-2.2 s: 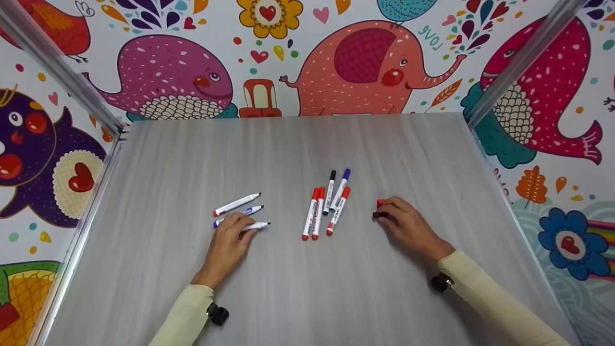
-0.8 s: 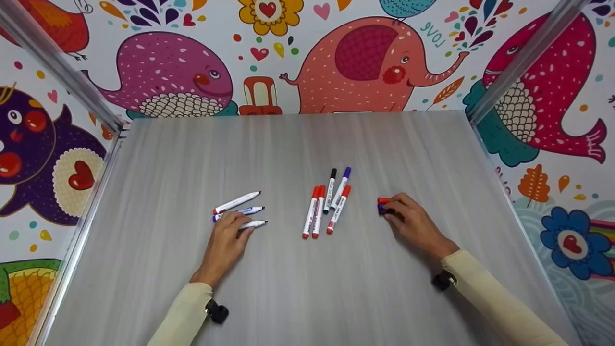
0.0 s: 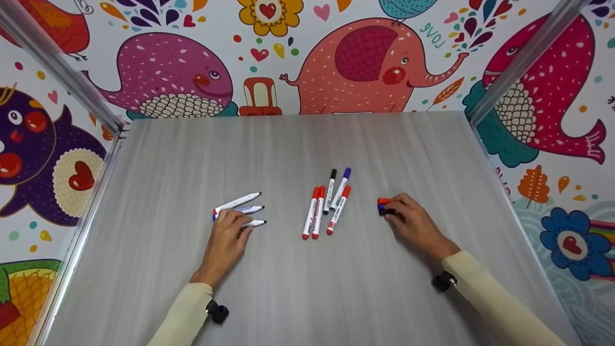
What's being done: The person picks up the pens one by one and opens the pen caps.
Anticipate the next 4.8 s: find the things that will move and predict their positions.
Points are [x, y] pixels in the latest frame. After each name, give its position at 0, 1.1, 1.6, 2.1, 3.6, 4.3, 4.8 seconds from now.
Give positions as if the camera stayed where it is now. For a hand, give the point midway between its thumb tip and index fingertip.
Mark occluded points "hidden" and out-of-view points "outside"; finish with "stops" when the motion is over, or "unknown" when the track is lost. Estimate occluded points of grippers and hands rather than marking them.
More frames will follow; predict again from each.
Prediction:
left hand: [252, 228] [270, 229] [284, 235] [294, 238] [305, 236] stops
right hand: [385, 219] [378, 213] [366, 210] [353, 206] [331, 202] [322, 201] [316, 196]

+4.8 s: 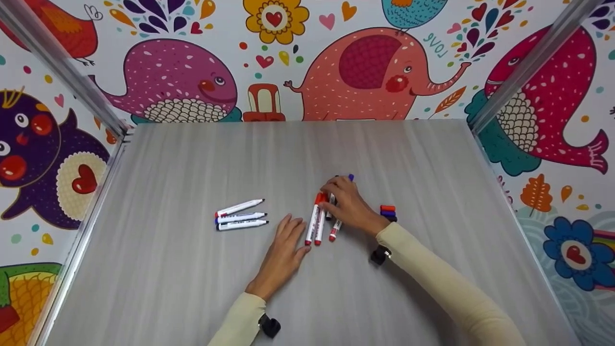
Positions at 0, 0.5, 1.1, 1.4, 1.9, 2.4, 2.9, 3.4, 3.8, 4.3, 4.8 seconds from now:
red whiteboard marker: [313, 219] [313, 219] [313, 220] [313, 223] [315, 232] [317, 239] [316, 236] [310, 236] stops
red marker cap: [318, 198] [318, 198] [318, 199] [318, 198] [318, 204] [320, 207] [321, 209] [325, 212] [331, 222] [336, 228] [337, 232]
left hand: [308, 240] [309, 241] [310, 242] [308, 241] [310, 248] [317, 251] [319, 249] [316, 241] [319, 241] stops
right hand: [319, 203] [317, 203] [316, 204] [317, 204] [316, 210] [317, 213] [317, 215] [319, 218] [325, 225] [330, 233] [330, 239]

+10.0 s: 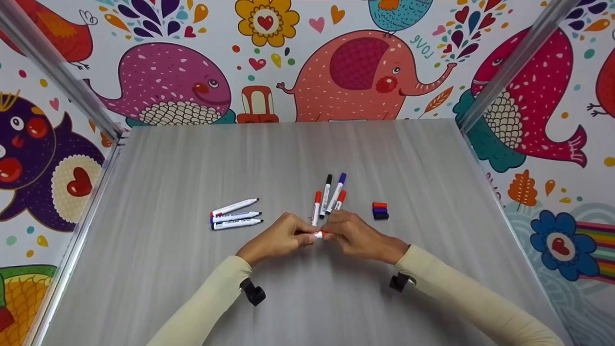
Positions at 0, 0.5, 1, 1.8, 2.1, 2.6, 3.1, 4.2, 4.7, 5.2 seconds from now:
red whiteboard marker: [312, 235] [295, 229] [284, 228] [277, 229] [273, 228] [265, 228] [254, 224] [241, 207] [239, 202] [238, 195]
red marker cap: [327, 235] [342, 219] [355, 203] [360, 202] [362, 202] [368, 200] [376, 199] stops
left hand: [320, 241] [304, 234] [290, 235] [285, 235] [281, 234] [273, 234] [262, 230] [246, 214] [243, 209] [242, 202]
right hand: [323, 242] [334, 226] [347, 213] [353, 209] [358, 209] [365, 208] [372, 207] [377, 202] stops

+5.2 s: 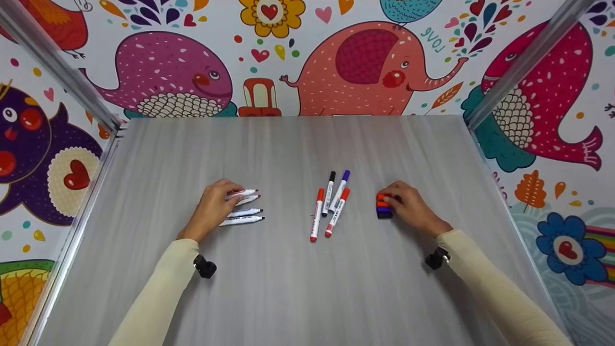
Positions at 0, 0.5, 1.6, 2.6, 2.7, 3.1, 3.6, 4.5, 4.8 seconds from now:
left hand: [243, 199] [244, 200] [251, 199] [274, 210] [277, 211] [287, 219] [297, 228] [308, 234] [311, 236]
right hand: [381, 201] [381, 202] [378, 199] [357, 202] [355, 202] [346, 203] [337, 203] [326, 203] [323, 202]

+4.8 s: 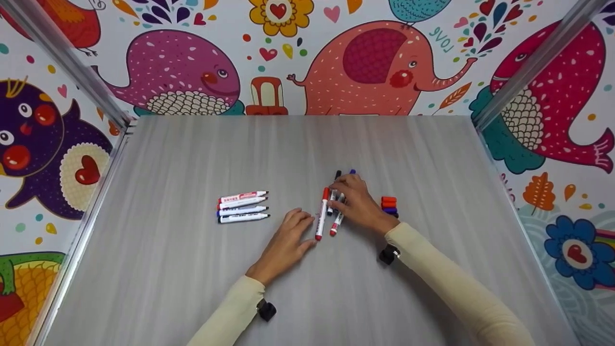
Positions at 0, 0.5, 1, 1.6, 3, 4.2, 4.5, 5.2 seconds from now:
red whiteboard marker: [322, 214] [322, 214] [322, 213] [320, 219] [321, 237] [314, 240] [312, 237] [312, 233]
left hand: [315, 234] [319, 233] [322, 233] [316, 235] [323, 248] [320, 241] stops
right hand: [328, 201] [325, 199] [324, 200] [325, 198] [322, 211] [322, 222] [323, 224] [326, 233]

